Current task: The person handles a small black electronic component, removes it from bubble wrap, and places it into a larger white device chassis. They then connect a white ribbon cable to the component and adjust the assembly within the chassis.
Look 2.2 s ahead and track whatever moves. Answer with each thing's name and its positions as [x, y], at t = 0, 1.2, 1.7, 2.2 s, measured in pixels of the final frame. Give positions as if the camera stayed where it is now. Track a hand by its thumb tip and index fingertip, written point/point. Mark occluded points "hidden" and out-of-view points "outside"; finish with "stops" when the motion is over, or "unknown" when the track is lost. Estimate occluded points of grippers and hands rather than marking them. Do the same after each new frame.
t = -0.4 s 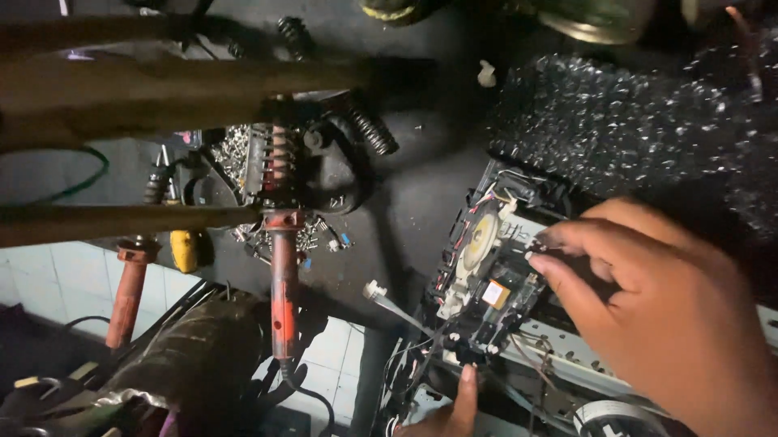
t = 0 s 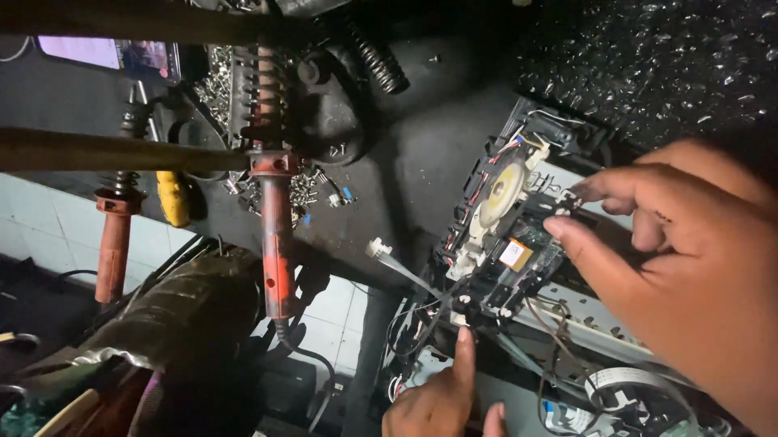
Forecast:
left hand: [499, 397]/[466, 330] [461, 346]/[438, 351] [457, 344]/[448, 370] [547, 353]/[510, 279]
right hand: [552, 218]/[577, 193] [547, 223]/[575, 202] [552, 227]/[587, 211] [544, 231]/[582, 210]

